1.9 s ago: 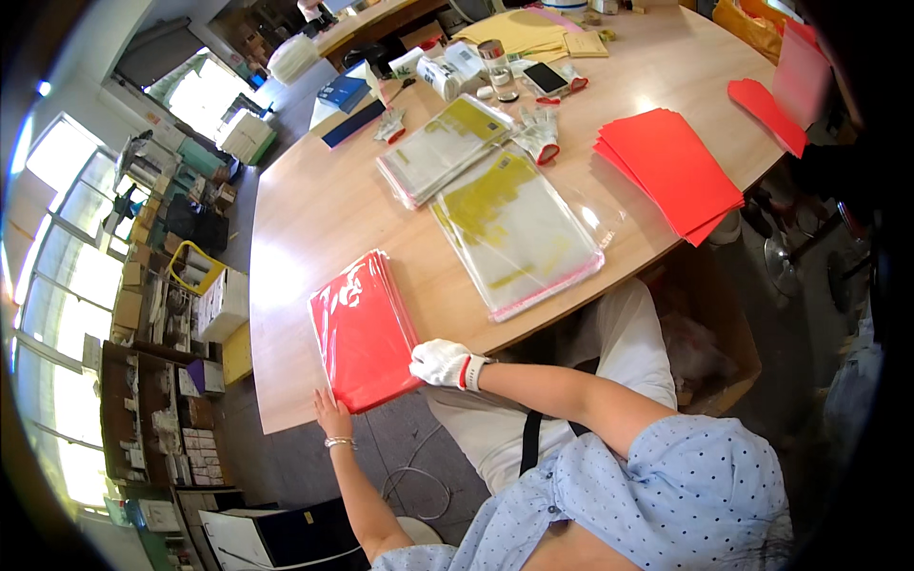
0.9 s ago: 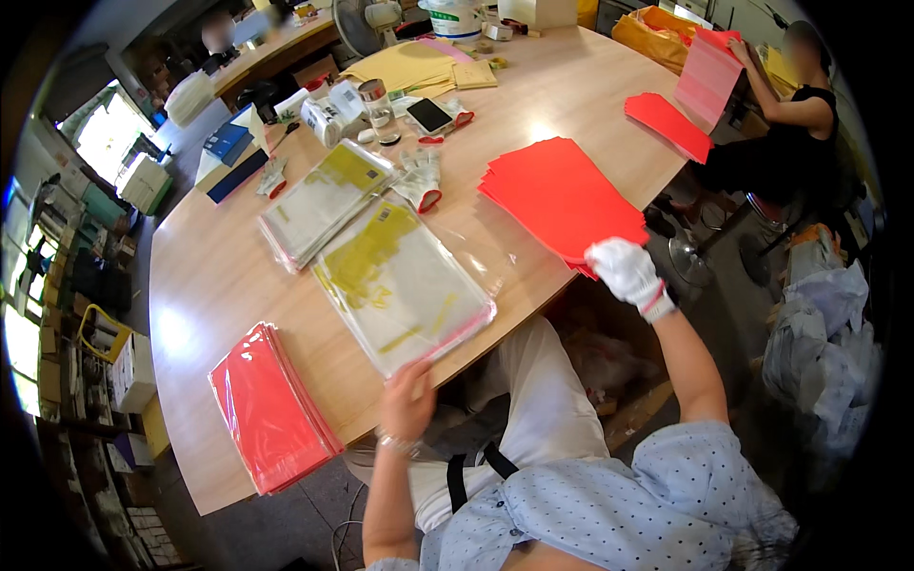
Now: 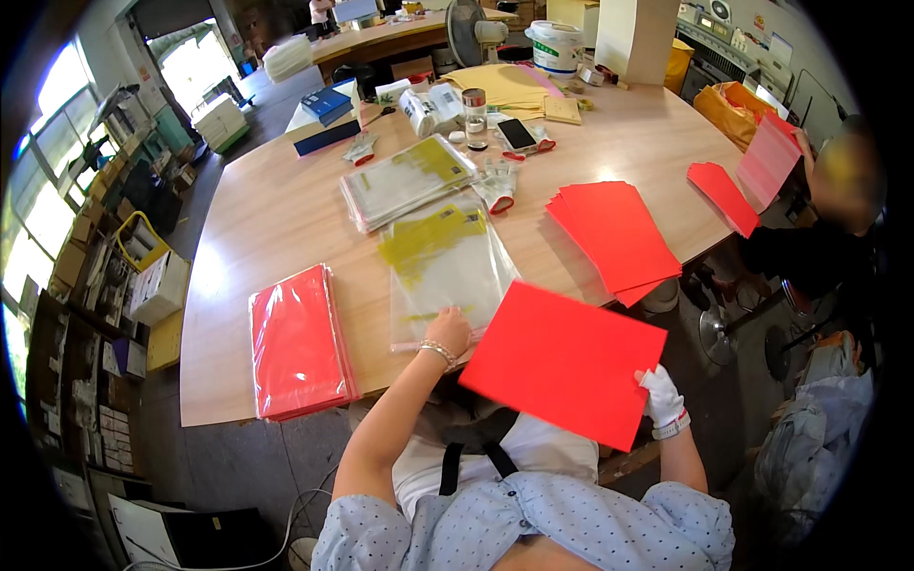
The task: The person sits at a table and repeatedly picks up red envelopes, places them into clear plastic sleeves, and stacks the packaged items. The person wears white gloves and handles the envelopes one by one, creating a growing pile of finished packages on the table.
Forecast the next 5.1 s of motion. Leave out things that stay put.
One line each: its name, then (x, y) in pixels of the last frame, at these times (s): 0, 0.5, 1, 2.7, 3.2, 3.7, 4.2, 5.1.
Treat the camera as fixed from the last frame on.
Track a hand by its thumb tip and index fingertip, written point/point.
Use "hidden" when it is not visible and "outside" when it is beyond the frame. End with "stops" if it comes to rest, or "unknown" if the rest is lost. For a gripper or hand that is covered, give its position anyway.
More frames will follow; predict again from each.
red envelope: (564, 363) (541, 340) (536, 348) (486, 307) (483, 308) (479, 309) (287, 346) (300, 342)
clear plastic sleeve: (440, 278) (443, 265) (452, 266) (486, 307) (483, 307) (479, 309) (287, 346) (300, 342)
left hand: (459, 329)/(458, 326) (436, 313)/(429, 305) (463, 336)/(446, 319) (452, 396)/(466, 398) (452, 392)/(446, 392) (443, 377)/(443, 376) (254, 416)/(243, 400) (313, 360)/(303, 341)
right hand: (639, 371)/(630, 358) (613, 358)/(603, 356) (602, 381)/(595, 380) (681, 369)/(682, 363) (561, 351)/(559, 347) (552, 346)/(552, 338) (331, 387)/(333, 387) (620, 277)/(624, 273)

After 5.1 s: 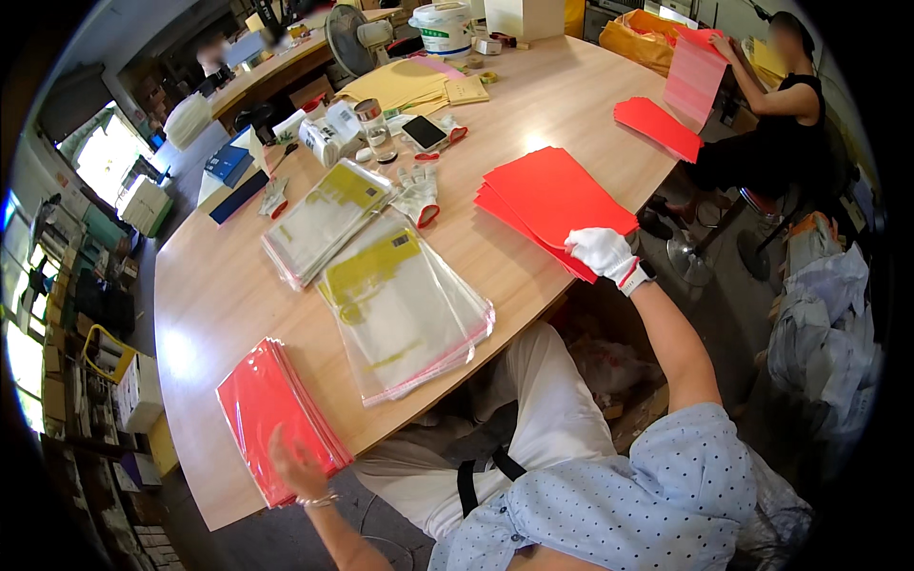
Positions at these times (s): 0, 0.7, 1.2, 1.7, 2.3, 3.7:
red envelope: (561, 200) (577, 239) (504, 376) (509, 364) (436, 325) (436, 331)
clear plastic sleeve: (403, 307) (400, 297) (389, 290) (391, 301) (436, 324) (436, 331)
left hand: (296, 440)/(279, 425) (415, 355)/(406, 343) (385, 347)/(382, 340) (406, 359)/(392, 343) (505, 389)/(502, 378) (439, 426)/(432, 425)
right hand: (574, 252)/(577, 247) (629, 265)/(623, 265) (587, 372)/(579, 369) (596, 376)/(587, 368) (519, 363)/(507, 367) (531, 351)/(527, 347)

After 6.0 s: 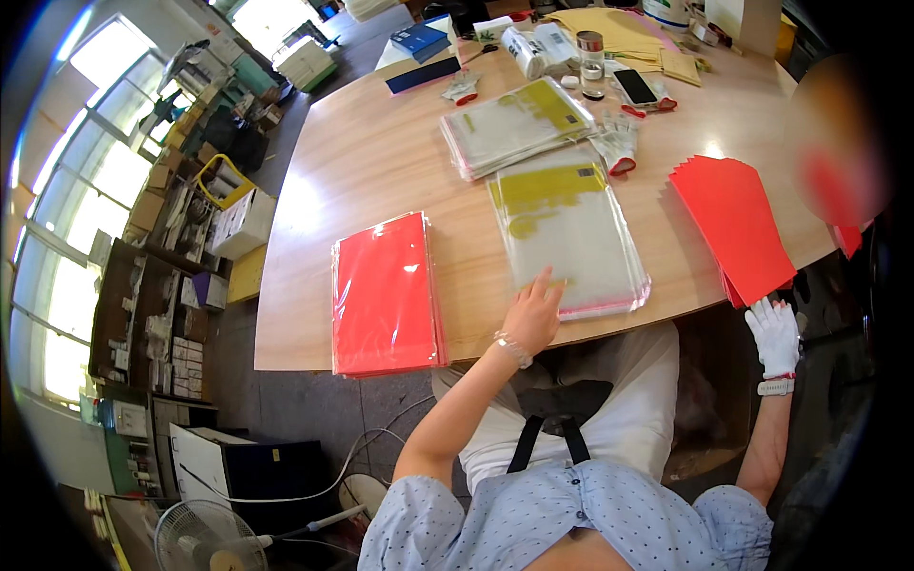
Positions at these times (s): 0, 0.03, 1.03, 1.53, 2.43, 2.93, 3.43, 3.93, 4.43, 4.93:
red envelope: (738, 226) (742, 226) (640, 334) (637, 334) (623, 330) (596, 275) stops
clear plastic sleeve: (567, 237) (567, 237) (571, 232) (566, 232) (618, 324) (596, 275) stops
left hand: (556, 305)/(558, 285) (556, 302)/(557, 285) (531, 265)/(524, 260) (557, 291)/(531, 266) (607, 336)/(607, 325) (587, 377)/(582, 354) (610, 392)/(607, 380) (606, 393)/(609, 384) (616, 401)/(611, 385) (614, 406)/(610, 400)
right hand: (788, 301)/(772, 294) (790, 293)/(774, 287) (698, 405)/(691, 396) (681, 405)/(673, 397) (662, 402)/(654, 394) (633, 375)/(616, 362) (602, 397)/(611, 358) (603, 407)/(607, 367) (605, 398)/(616, 355) (619, 402)/(623, 393)

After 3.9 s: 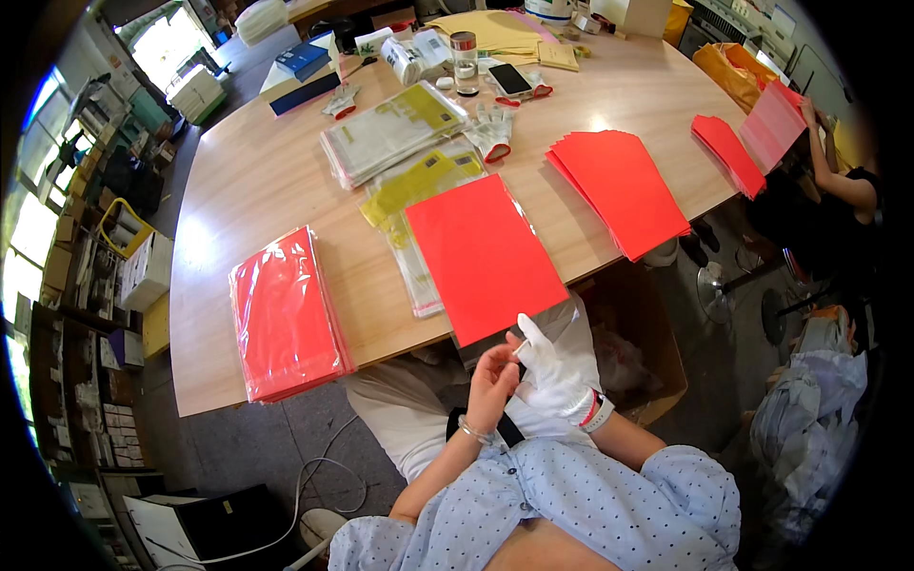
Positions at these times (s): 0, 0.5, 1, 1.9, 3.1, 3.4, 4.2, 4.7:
red envelope: (484, 257) (484, 257) (484, 257) (485, 264) (421, 276) (269, 303) (286, 313) (286, 313)
clear plastic sleeve: (484, 260) (484, 260) (484, 260) (485, 264) (421, 276) (269, 303) (286, 313) (286, 313)
red envelope: (624, 191) (624, 191) (624, 191) (624, 191) (624, 191) (624, 191) (624, 191) (624, 220)
left hand: (517, 364)/(518, 354) (529, 369)/(520, 355) (529, 375)/(523, 370) (454, 360)/(469, 360) (374, 368)/(365, 351) (242, 384)/(236, 372) (288, 343)/(269, 325) (468, 288)/(466, 276)
right hand: (517, 377)/(509, 337) (517, 369)/(516, 325) (534, 370)/(535, 361) (679, 317)/(678, 321) (509, 334)/(498, 319) (335, 351)/(333, 345) (625, 259)/(627, 235) (630, 293)/(638, 283)

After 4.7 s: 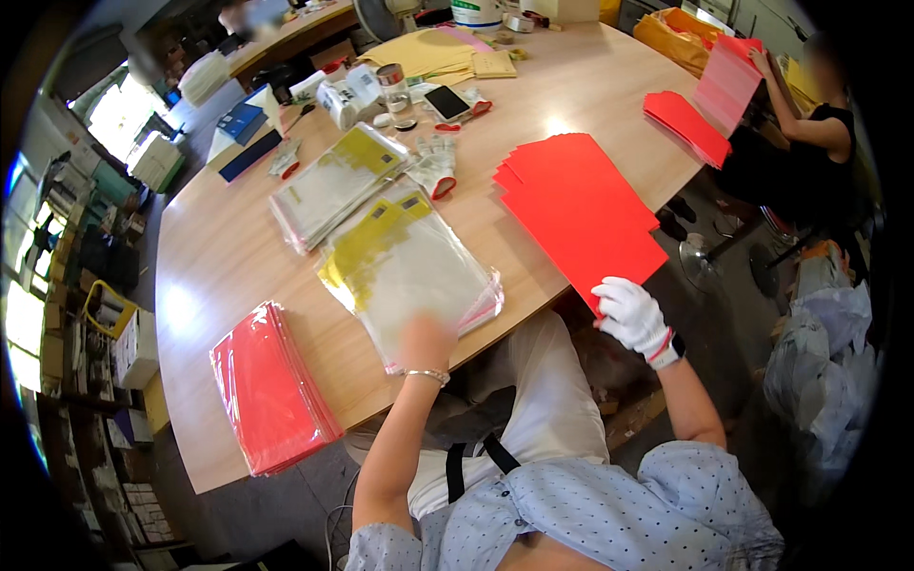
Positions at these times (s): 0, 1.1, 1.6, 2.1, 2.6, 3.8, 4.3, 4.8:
red envelope: (588, 233) (514, 352) (505, 346) (488, 345) (449, 298) (445, 307) (448, 309) (264, 378)
clear plastic sleeve: (408, 274) (402, 269) (402, 265) (487, 342) (449, 298) (445, 307) (448, 309) (264, 378)
left hand: (440, 334)/(437, 323) (395, 322)/(391, 321) (412, 339)/(397, 319) (496, 371)/(498, 361) (461, 393)/(461, 380) (440, 408)/(435, 404) (424, 391)/(429, 392) (246, 457)/(239, 447)
right hand: (606, 310)/(612, 299) (594, 375)/(585, 371) (583, 377)/(577, 373) (551, 386)/(543, 386) (504, 381)/(499, 383) (543, 338)/(538, 334) (535, 323)/(535, 319) (338, 413)/(332, 405)

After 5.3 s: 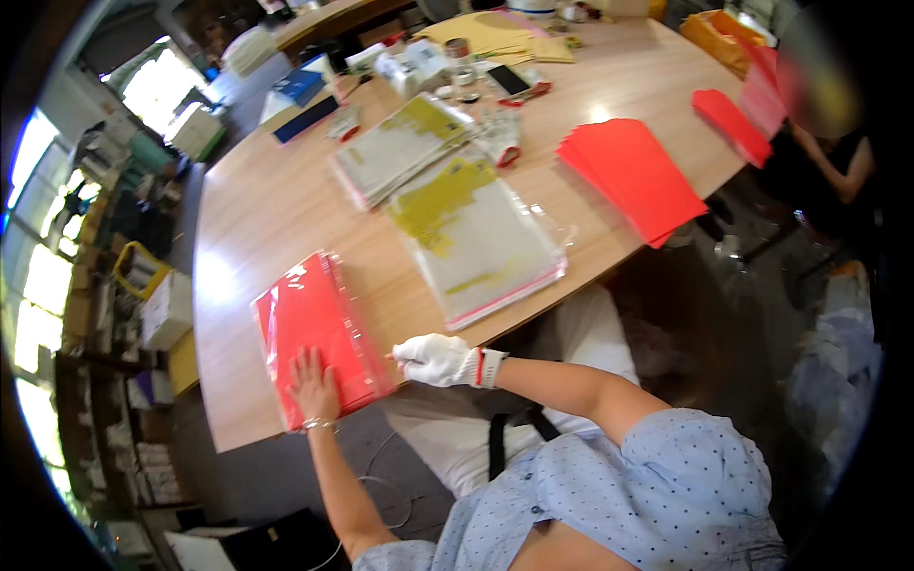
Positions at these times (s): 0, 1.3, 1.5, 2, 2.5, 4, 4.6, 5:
red envelope: (637, 177) (646, 212) (646, 240) (578, 306) (574, 313) (503, 262) (502, 265) (499, 272)
clear plastic sleeve: (476, 238) (464, 239) (468, 236) (465, 232) (473, 236) (503, 262) (502, 265) (500, 271)
left hand: (330, 370)/(313, 350) (480, 294)/(478, 291) (480, 295)/(479, 292) (462, 292)/(457, 286) (491, 306)/(470, 290) (552, 345)/(554, 338) (490, 361)/(505, 353) (487, 372)/(504, 372)
right hand: (409, 365)/(404, 359) (686, 247)/(682, 255) (698, 272)/(692, 268) (654, 323)/(645, 317) (645, 339)/(640, 344) (572, 307)/(560, 312) (504, 366)/(506, 363) (678, 331)/(682, 333)

